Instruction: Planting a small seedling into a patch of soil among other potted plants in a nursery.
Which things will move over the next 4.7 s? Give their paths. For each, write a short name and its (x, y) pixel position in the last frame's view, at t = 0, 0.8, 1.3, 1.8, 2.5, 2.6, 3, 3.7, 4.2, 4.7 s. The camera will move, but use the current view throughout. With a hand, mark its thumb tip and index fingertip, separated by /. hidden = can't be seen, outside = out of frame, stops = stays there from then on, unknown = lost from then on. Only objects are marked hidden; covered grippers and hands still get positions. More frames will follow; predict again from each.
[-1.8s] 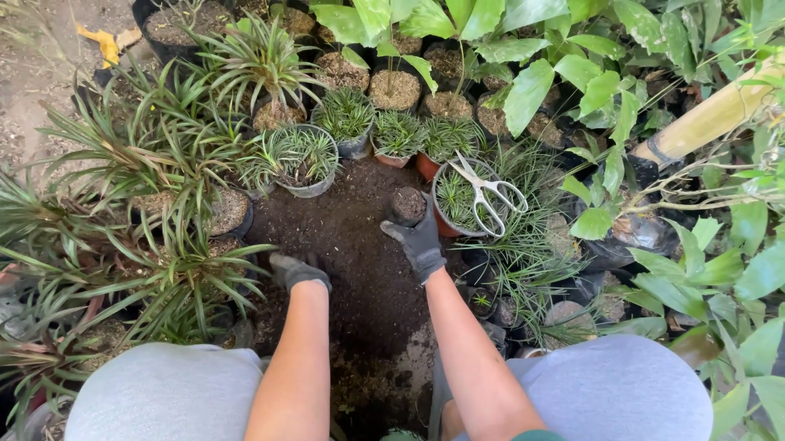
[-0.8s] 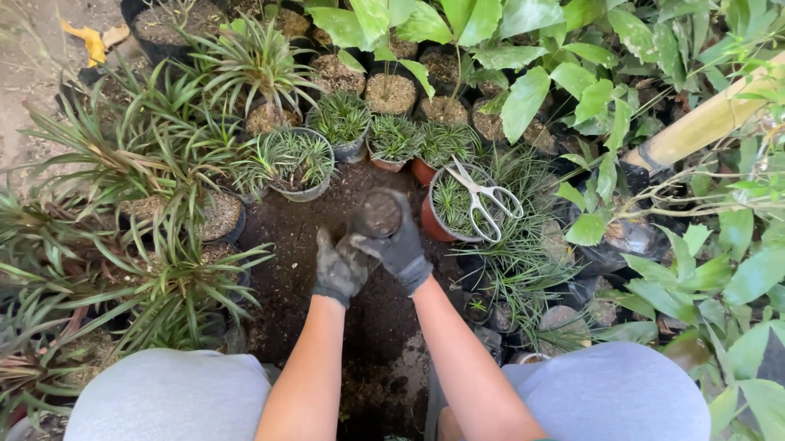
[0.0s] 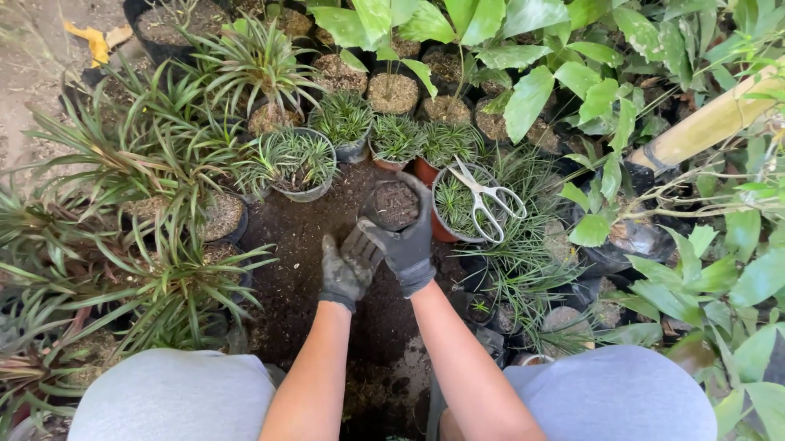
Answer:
small black soil-filled pot: (394, 205) (372, 225) (377, 221) (437, 202) (418, 201) (412, 201) (400, 204) (427, 214) (422, 215) (404, 222)
left hand: (325, 233)/(360, 223) (345, 221)/(368, 221) (349, 208)/(357, 205) (354, 222)/(338, 217) (361, 250)/(346, 249) (366, 232)/(355, 236) (342, 217)/(352, 247) (364, 267)/(363, 258) (330, 271)/(315, 261) (315, 227)/(357, 218)
right hand: (362, 219)/(409, 174) (354, 248)/(392, 201) (348, 239)/(385, 197) (407, 221)/(455, 188) (387, 224)/(417, 192) (386, 223)/(416, 188) (371, 235)/(402, 188) (391, 236)/(424, 203) (385, 237)/(412, 208) (364, 255)/(401, 198)

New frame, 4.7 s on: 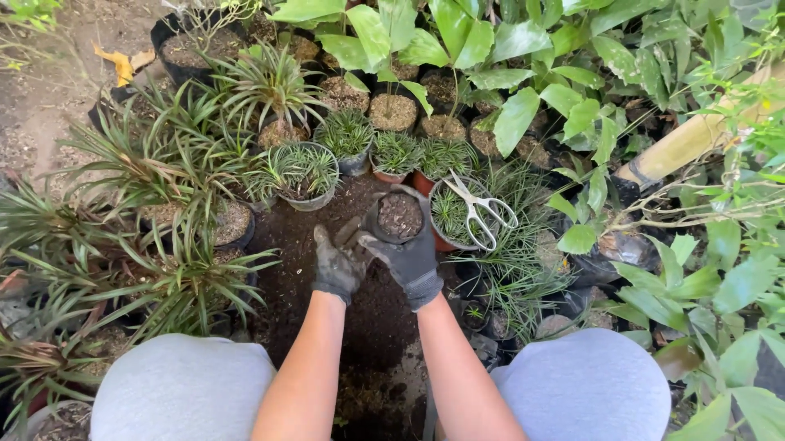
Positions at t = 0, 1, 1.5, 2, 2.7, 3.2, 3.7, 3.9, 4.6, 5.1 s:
small black soil-filled pot: (397, 216) (384, 236) (403, 224) (400, 223) (401, 222) (398, 223) (397, 218) (393, 225) (405, 220) (407, 222)
left hand: (316, 227)/(356, 219) (351, 222)/(370, 226) (372, 210)/(378, 197) (382, 222)/(392, 214) (379, 211)/(388, 211) (375, 213)/(383, 218) (353, 215)/(348, 217) (393, 212)/(381, 210) (407, 225)/(413, 218) (416, 229)/(412, 220)
right hand: (359, 245)/(395, 193) (362, 255)/(394, 214) (381, 244)/(412, 210) (386, 238)/(411, 197) (379, 238)/(405, 201) (376, 240)/(401, 203) (373, 242)/(402, 207) (373, 248)/(398, 210) (382, 234)/(404, 209) (391, 237)/(398, 211)

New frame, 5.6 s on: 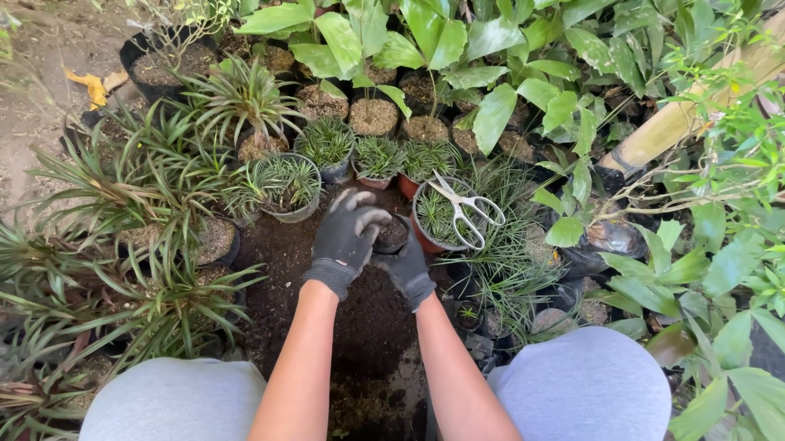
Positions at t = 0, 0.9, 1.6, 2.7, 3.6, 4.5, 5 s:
small black soil-filled pot: (389, 234) (388, 234) (382, 237) (379, 241) (374, 242) (384, 241) (376, 245)
left hand: (374, 227)/(385, 220) (375, 227)/(374, 229) (362, 224)/(366, 194) (353, 237)/(364, 240) (331, 242)/(353, 244) (342, 241)/(361, 238) (309, 236)/(328, 227)
right hand: (375, 253)/(395, 221) (367, 250)/(386, 218) (366, 259)/(382, 218) (350, 257)/(388, 216) (346, 267)/(371, 213) (353, 261)/(387, 220) (361, 263)/(388, 229)

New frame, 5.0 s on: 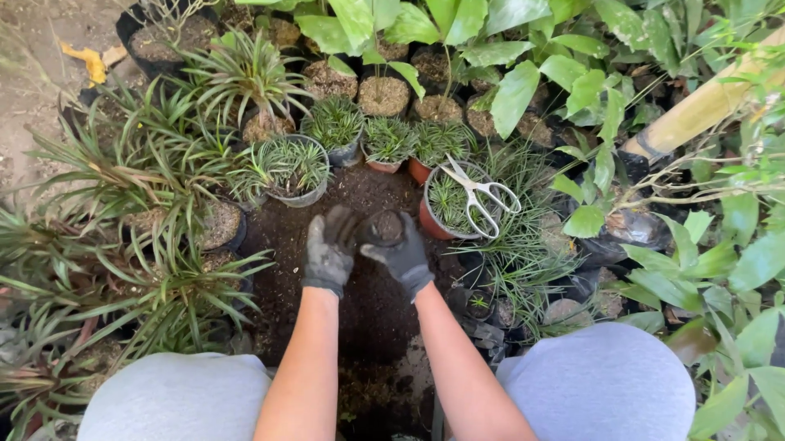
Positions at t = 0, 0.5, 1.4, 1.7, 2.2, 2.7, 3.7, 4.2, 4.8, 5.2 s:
small black soil-filled pot: (385, 229) (364, 250) (363, 250) (373, 250) (389, 226) (385, 227) (360, 247) stops
left hand: (316, 219)/(336, 209) (339, 261)/(344, 242) (329, 262)/(336, 256) (357, 295)/(328, 288) (365, 266)/(350, 239) (374, 276)/(365, 256) (353, 242)/(344, 238) (350, 242)/(341, 239) (281, 201)/(265, 203) (262, 181)/(252, 182)
right hand: (369, 248)/(398, 213) (345, 267)/(371, 234) (345, 270)/(364, 241) (348, 267)/(372, 239) (362, 240)/(389, 220) (363, 239)/(386, 220) (362, 239)/(368, 233) (363, 239)/(366, 236) (398, 227)/(395, 233) (396, 224)/(392, 230)

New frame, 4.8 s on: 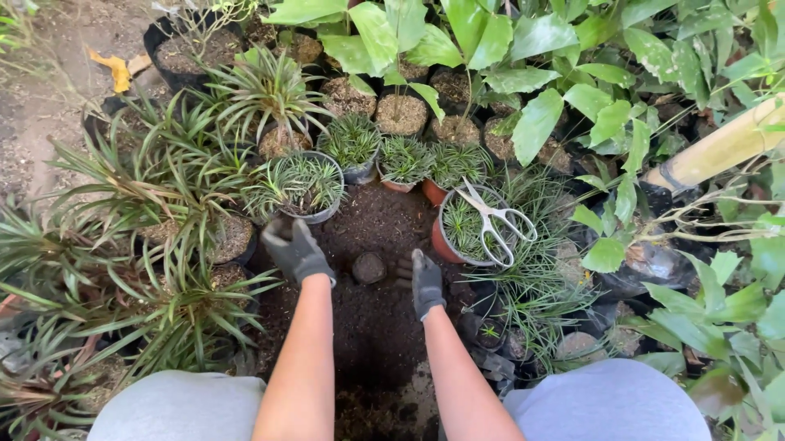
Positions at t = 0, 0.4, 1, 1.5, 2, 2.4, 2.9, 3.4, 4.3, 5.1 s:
small spiky green seedling: (267, 190) (274, 181) (389, 208) (425, 221) (393, 219) (400, 233) (419, 234) (417, 241) (425, 242) (391, 253)
left hand: (299, 218)/(283, 219) (281, 196)/(270, 197) (378, 228)/(368, 231) (413, 255)/(409, 242) (386, 235)/(377, 232) (398, 246)/(388, 241) (359, 260)/(343, 251) (377, 262)/(369, 252) (373, 269)/(371, 258) (357, 258)/(358, 255)
right hand: (414, 248)/(410, 253) (412, 245)/(407, 250) (392, 233)/(405, 217) (421, 239)/(431, 228) (423, 246)/(421, 236) (402, 251)/(415, 234) (416, 247)/(424, 238) (412, 255)/(418, 249) (419, 253)/(426, 246) (396, 265)/(398, 263)

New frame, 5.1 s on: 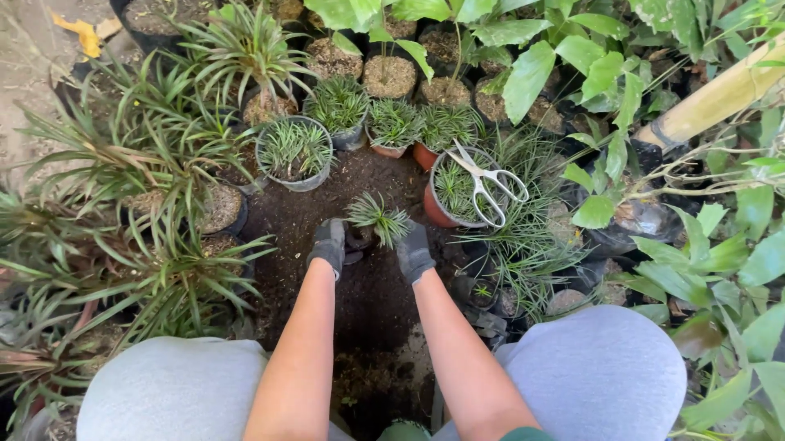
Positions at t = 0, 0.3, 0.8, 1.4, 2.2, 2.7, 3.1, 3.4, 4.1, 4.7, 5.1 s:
small spiky green seedling: (379, 219) (373, 223) (362, 228) (360, 231) (354, 229) (357, 228) (359, 229) (359, 233) stops
left hand: (345, 224)/(346, 222) (337, 223)/(341, 223) (345, 220)/(346, 222) (348, 233)/(346, 227) (351, 226)/(343, 224) (346, 232)/(345, 233) (352, 235)/(346, 232) (353, 236)/(346, 231) (347, 231)/(343, 236) (351, 237)/(345, 238) (358, 239)/(348, 235)
right hand: (384, 231)/(386, 229) (378, 235)/(378, 227) (381, 220)/(377, 209) (366, 226)/(375, 207) (361, 233)/(366, 217) (373, 233)/(376, 230) (375, 230)/(373, 218) (369, 230)/(370, 222) (372, 235)/(371, 234) (363, 241)/(365, 226) (360, 240)/(365, 229)

